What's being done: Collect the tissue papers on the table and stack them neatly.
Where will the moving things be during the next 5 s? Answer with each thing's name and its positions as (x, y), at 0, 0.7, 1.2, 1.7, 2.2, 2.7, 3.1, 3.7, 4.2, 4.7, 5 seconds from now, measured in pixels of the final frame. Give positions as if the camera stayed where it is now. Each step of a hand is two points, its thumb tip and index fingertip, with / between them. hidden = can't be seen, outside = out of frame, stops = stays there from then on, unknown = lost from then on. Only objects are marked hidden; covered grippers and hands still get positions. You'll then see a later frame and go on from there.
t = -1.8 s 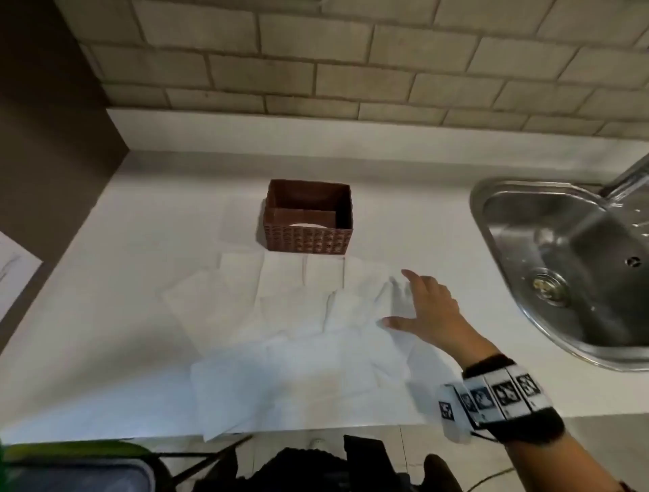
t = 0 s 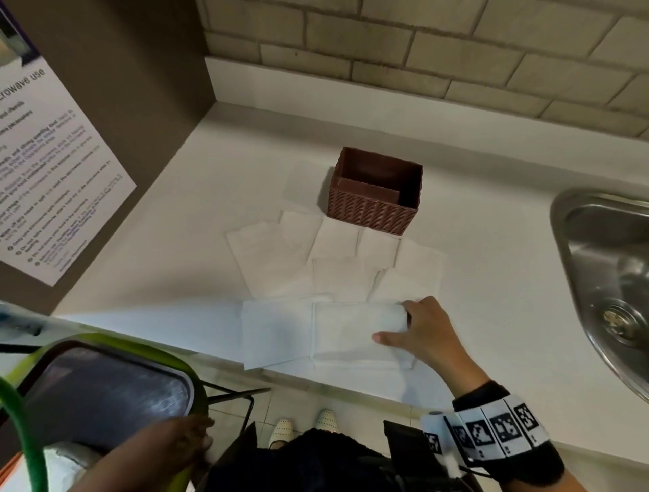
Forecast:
stack of white tissue papers: hidden (241, 289) (248, 256) (295, 304) (250, 301) (243, 308) (232, 314) (285, 273) (239, 282) (173, 293) (169, 304)
folded white tissue paper: (278, 331) (304, 326) (299, 334) hidden hidden hidden hidden hidden hidden hidden hidden
small bunch of white tissues: (398, 288) (398, 288) (398, 288) (398, 288) (388, 314) (418, 278) (416, 280) (314, 280) hidden hidden hidden
small bunch of white tissues: (342, 280) (342, 280) (342, 280) (342, 280) (342, 280) (342, 280) (342, 280) (342, 280) (342, 280) (331, 292) (261, 244)

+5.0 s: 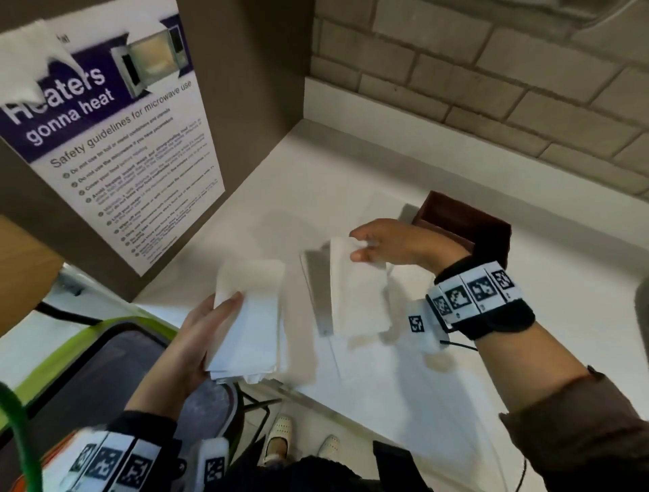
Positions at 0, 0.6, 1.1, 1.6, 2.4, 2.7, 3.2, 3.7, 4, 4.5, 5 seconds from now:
stack of white tissue papers: (247, 320) (243, 312) (283, 299) (270, 304) (264, 299) (293, 293) (319, 290) (321, 286) (315, 288) (293, 291) (289, 291)
small bunch of white tissues: (360, 287) (331, 286) (329, 303) hidden hidden hidden hidden hidden hidden hidden hidden
small bunch of white tissues: hidden hidden hidden hidden (423, 356) (467, 330) (448, 330) (447, 332) (415, 297) (415, 301) (392, 309)
left hand: (242, 293)/(249, 292) (230, 287)/(239, 283) (292, 272)/(295, 262) (268, 286)/(265, 277) (260, 280)/(264, 271) (290, 278)/(298, 270) (324, 274)/(317, 268) (325, 267)/(319, 263) (317, 271)/(311, 265) (291, 275)/(286, 269) (289, 274)/(284, 268)
right hand: (354, 254)/(365, 258) (319, 281)/(315, 246) (322, 268)/(313, 267) (330, 291)/(333, 257) (412, 329)/(412, 328) (459, 303)/(457, 285) (439, 311)/(448, 281) (452, 318)/(458, 302) (411, 283)/(408, 263) (414, 275)/(415, 259) (394, 294)/(417, 270)

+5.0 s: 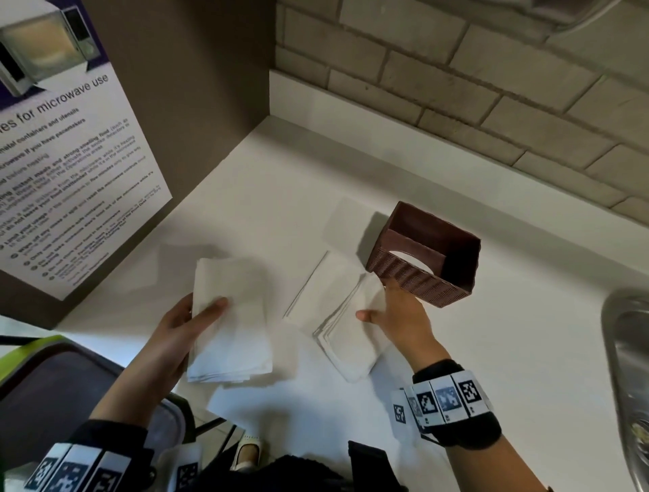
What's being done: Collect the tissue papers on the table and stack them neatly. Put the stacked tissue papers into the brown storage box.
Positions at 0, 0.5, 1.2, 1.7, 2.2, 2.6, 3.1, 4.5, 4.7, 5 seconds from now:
stack of white tissue papers: (230, 321) (223, 318) (215, 317) (305, 285) (372, 321) (370, 314) (374, 325) (381, 323) (432, 271) (449, 237)
small bunch of white tissues: (355, 329) (349, 321) (314, 316) (338, 352) hidden hidden hidden hidden hidden hidden
left hand: (224, 307)/(230, 289) (213, 296)/(219, 288) (209, 297)/(215, 286) (315, 283)/(314, 263) (369, 296)/(360, 276) (368, 334)/(361, 285) (376, 341)/(366, 292) (359, 287)/(336, 266) (389, 235)/(381, 224) (424, 229)/(435, 212)
right hand: (357, 313)/(383, 285) (353, 308)/(356, 283) (319, 303)/(350, 283) (347, 321)/(333, 293) (378, 270)/(437, 237) (355, 330)/(385, 290) (356, 335)/(383, 302) (409, 320)/(436, 305) (457, 289)/(494, 273) (475, 248)/(494, 225)

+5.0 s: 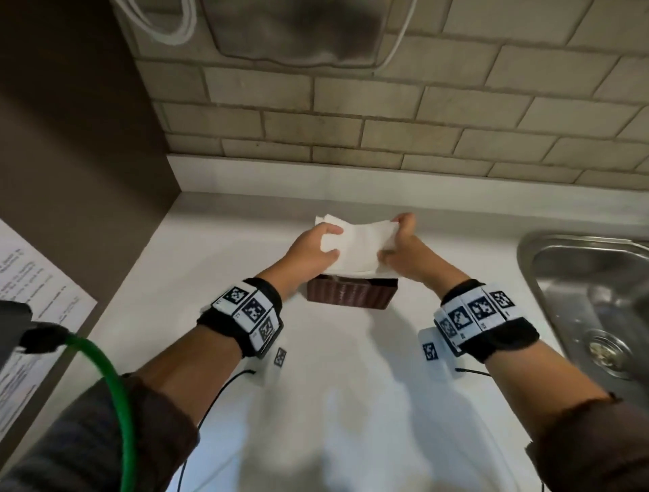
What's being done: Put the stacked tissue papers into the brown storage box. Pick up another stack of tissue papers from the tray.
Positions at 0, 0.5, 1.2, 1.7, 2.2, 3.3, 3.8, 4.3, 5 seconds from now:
stack of white tissue papers: (357, 248) (353, 264) (349, 265) (344, 271) stops
left hand: (335, 248)/(341, 230) (334, 266)/(334, 253) (344, 258)/(339, 247) (227, 395)/(239, 377) outside outside outside outside outside
right hand: (383, 249)/(391, 225) (368, 261)/(365, 249) (361, 271)/(354, 255) (331, 310)/(320, 286) outside outside outside outside outside

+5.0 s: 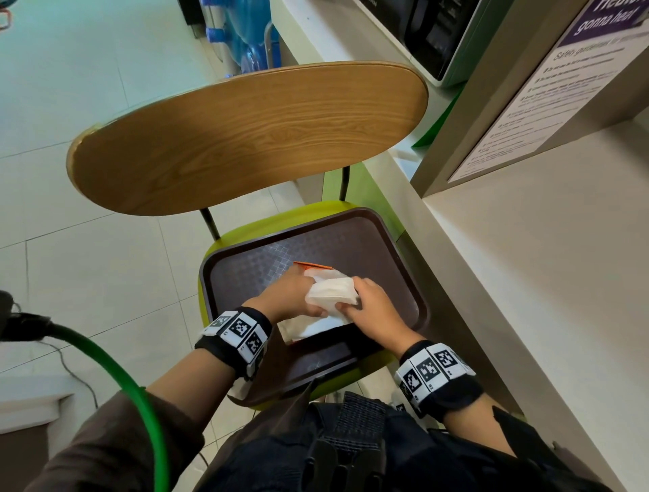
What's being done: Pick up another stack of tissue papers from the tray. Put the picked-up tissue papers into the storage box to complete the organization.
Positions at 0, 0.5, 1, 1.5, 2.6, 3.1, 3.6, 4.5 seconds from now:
thick stack of white tissue papers: (324, 302) (322, 305) (323, 306) (326, 298) (404, 242) outside outside outside
left hand: (326, 314)/(323, 296) (321, 263)/(321, 283) (319, 272)/(312, 279) (331, 301)/(331, 277) (399, 225)/(389, 216) outside outside outside
right hand: (336, 304)/(342, 290) (340, 301)/(344, 292) (342, 302)/(344, 289) (337, 297)/(346, 266) (442, 225)/(419, 223) outside outside outside

